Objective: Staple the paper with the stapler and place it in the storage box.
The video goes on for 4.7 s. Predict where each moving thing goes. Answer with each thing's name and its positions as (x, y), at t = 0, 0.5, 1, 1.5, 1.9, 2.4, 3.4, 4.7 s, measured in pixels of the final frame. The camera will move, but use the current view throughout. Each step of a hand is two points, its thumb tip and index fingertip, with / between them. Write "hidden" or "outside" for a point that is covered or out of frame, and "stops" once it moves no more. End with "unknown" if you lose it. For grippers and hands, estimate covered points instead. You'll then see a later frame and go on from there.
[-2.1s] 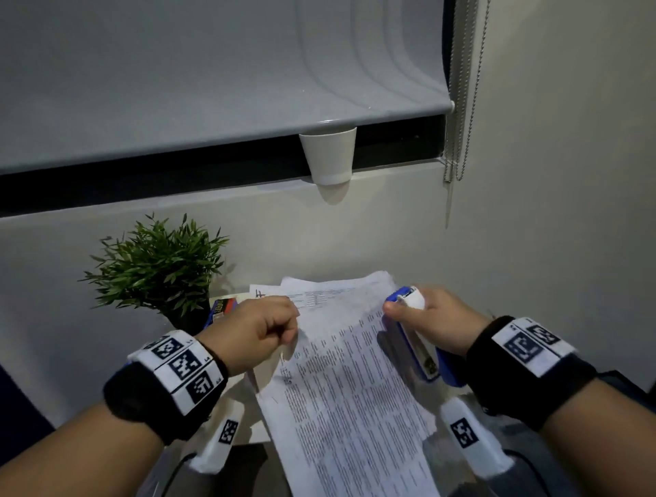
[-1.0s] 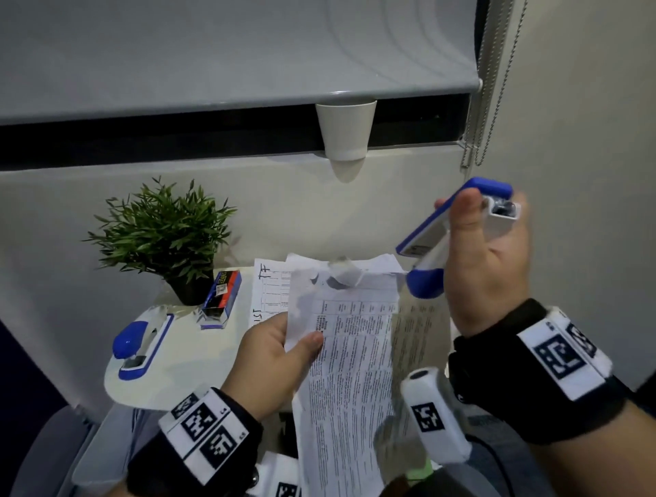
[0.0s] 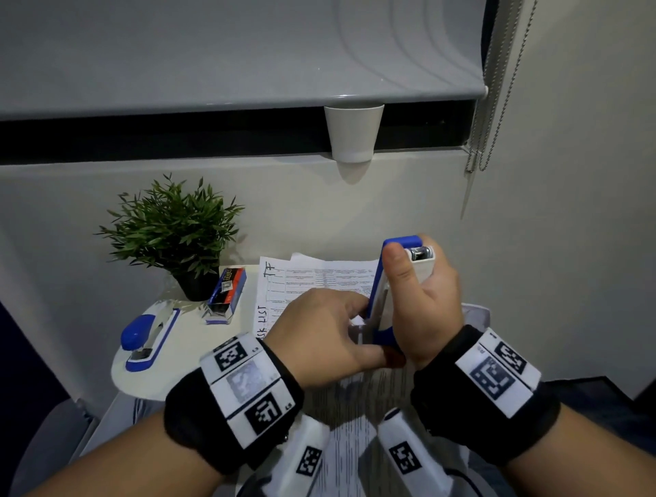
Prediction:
blue and white stapler: (395, 287) (397, 295) (356, 379) (363, 424) (390, 432) (388, 446) (395, 417) (402, 316)
printed paper sheets with torn edge: (354, 405) (361, 406) (339, 400) (334, 443) (334, 452) (345, 446) (344, 443) (351, 442)
left hand: (408, 360)/(383, 336) (387, 349)/(391, 328) (327, 316)/(325, 303) (298, 406)/(327, 396) (293, 412)/(321, 403) (307, 412)/(352, 358) (324, 375)/(332, 349) (346, 341)/(347, 314)
right hand: (393, 250)/(388, 260) (399, 258)/(394, 265) (347, 389)/(358, 365) (363, 434)/(366, 404) (390, 462)/(391, 398) outside/(418, 459) (381, 431)/(379, 374) (388, 268)/(398, 281)

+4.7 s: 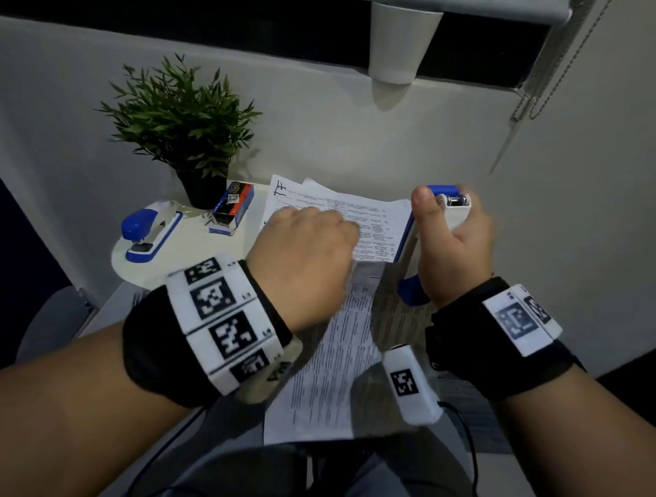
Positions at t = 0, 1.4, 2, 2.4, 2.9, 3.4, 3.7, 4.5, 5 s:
blue and white stapler: (422, 241) (475, 235) (363, 358) (384, 361) (479, 199) (430, 240) (429, 241) (413, 232) (462, 238)
printed paper sheets with torn edge: (343, 354) (350, 344) (324, 376) (326, 371) (352, 335) (344, 343) (340, 348) (333, 354) (332, 335)
left hand: (356, 261)/(360, 236) (344, 271)/(335, 263) (310, 332)/(337, 320) (308, 334)/(345, 320) (362, 264)/(364, 264) (358, 263)/(369, 256) (358, 261)/(369, 253) (416, 287)/(395, 264) (343, 251)/(325, 248)
right hand: (421, 185)/(426, 205) (473, 192)/(497, 196) (350, 371)/(363, 345) (369, 373)/(366, 346) (533, 110)/(501, 150) (452, 174)/(447, 216) (451, 169)/(447, 216) (447, 166)/(430, 212) (460, 190)/(456, 205)

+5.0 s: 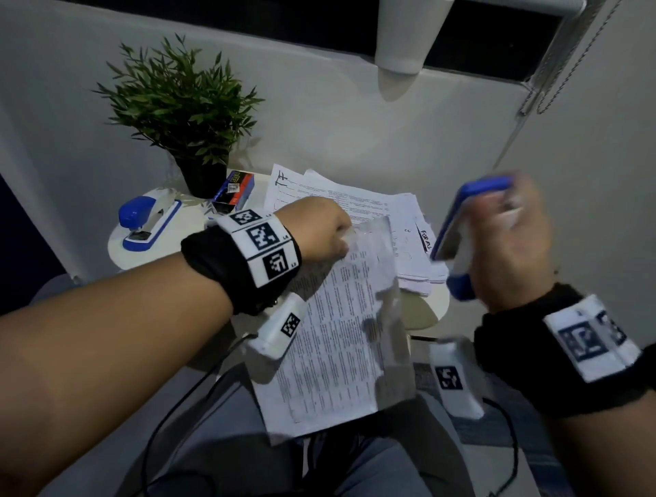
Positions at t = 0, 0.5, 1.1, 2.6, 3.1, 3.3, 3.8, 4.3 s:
blue and white stapler: (466, 234) (392, 365) (379, 367) (376, 258) (402, 256) stops
printed paper sheets with torn edge: (333, 328) (328, 376) (332, 374) (239, 286) (0, 216) outside (31, 246) (110, 286)
left hand: (346, 244)/(329, 240) (328, 294)/(373, 274) (315, 321)/(354, 290) (139, 210)/(150, 218) unknown
right hand: (475, 182)/(467, 198) (375, 381)/(378, 335) (381, 417)/(386, 370) (341, 246)/(362, 245) (157, 227)/(162, 227) (148, 254)/(156, 255) (133, 255)/(167, 258) (132, 256)/(164, 243)

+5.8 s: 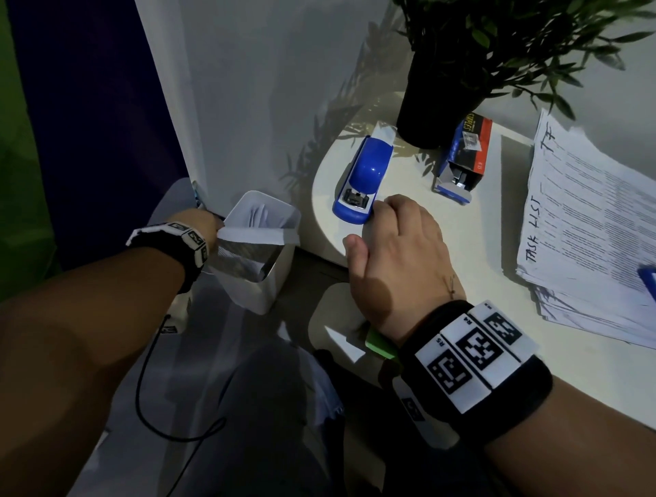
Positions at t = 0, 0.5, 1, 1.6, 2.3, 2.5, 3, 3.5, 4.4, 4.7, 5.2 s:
blue and white stapler: (649, 280) (649, 280) (649, 280) (649, 280) (576, 269) (576, 278) (645, 306) outside (602, 338) outside (638, 226)
paper sheets marked TASK LIST: (600, 220) (600, 220) (600, 220) (600, 220) (568, 217) (560, 213) (545, 238) (514, 306) (507, 356) (499, 355) (504, 367)
left hand: (208, 232)/(212, 228) (240, 254)/(250, 223) (247, 298)/(245, 287) (474, 317)/(457, 325) (596, 224)/(581, 247) (611, 222)/(581, 232) (586, 276)/(615, 247) (516, 336)/(564, 306) (654, 292)/(638, 293) (591, 311)/(605, 288) (594, 311)/(642, 300)
right hand: (353, 233)/(374, 212) (356, 233)/(373, 214) (352, 235)/(372, 226) (585, 251)/(602, 218) outside outside outside outside outside outside outside

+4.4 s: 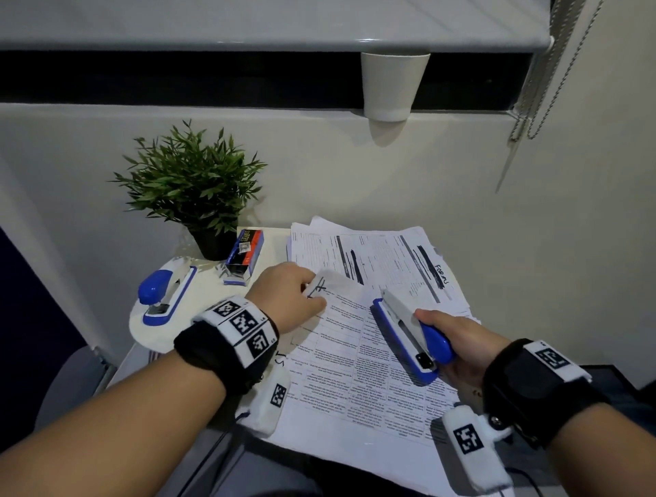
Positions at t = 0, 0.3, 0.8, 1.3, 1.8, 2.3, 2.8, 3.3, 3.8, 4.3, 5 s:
blue and white stapler: (412, 334) (426, 294) (385, 255) (378, 264) (422, 240) (381, 376) (389, 351) (423, 325) (430, 353) (429, 340) (404, 234)
paper sheets marked TASK LIST: (359, 379) (361, 383) (363, 390) (375, 394) (382, 381) (356, 381) (349, 388) (345, 386) (341, 400) (341, 399) (360, 379)
left hand: (325, 296)/(316, 300) (318, 320)/(323, 303) (311, 319)/(319, 302) (308, 319)/(317, 300) (304, 314)/(310, 295) (317, 317)/(308, 263) (309, 316)/(307, 314) (273, 322)/(279, 320) (283, 347)/(286, 352) (259, 370)/(304, 355) (306, 313)/(313, 307)
right hand: (414, 312)/(400, 327) (423, 276)/(401, 289) (369, 227)/(376, 234) (351, 229)/(353, 258) (384, 208)/(392, 220) (381, 384)/(364, 346) (375, 385)/(385, 342) (393, 343)/(417, 326) (455, 366)/(437, 355) (428, 366)/(412, 333) (377, 220)/(391, 214)

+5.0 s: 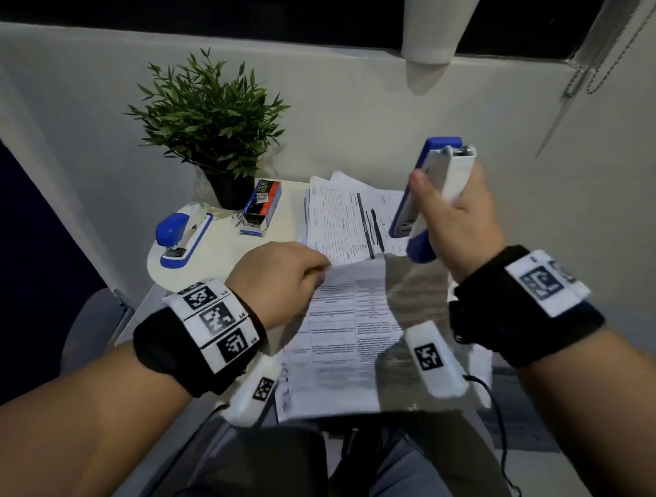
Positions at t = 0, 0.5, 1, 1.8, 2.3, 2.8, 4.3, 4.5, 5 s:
blue and white stapler: (430, 195) (401, 213) (402, 233) (388, 234) (398, 221) (469, 207) (400, 350) stops
paper sheets marked TASK LIST: (369, 338) (352, 344) (353, 339) (349, 347) (347, 349) (349, 322) (322, 328) (323, 329) (337, 327)
left hand: (325, 265)/(332, 261) (322, 262)/(328, 260) (319, 257)/(334, 258) (374, 273)/(352, 280) (399, 284)/(371, 271) (342, 256)/(336, 242) (262, 307)/(275, 301) (267, 308)/(297, 288) (336, 321)/(343, 279)
right hand: (413, 168)/(428, 164) (394, 167)/(398, 183) (408, 183)/(402, 215) (400, 185)/(392, 221) (415, 164)/(396, 201) (432, 184)/(459, 176) (380, 370)/(384, 325) (375, 366)/(379, 319) (383, 364)/(384, 312)

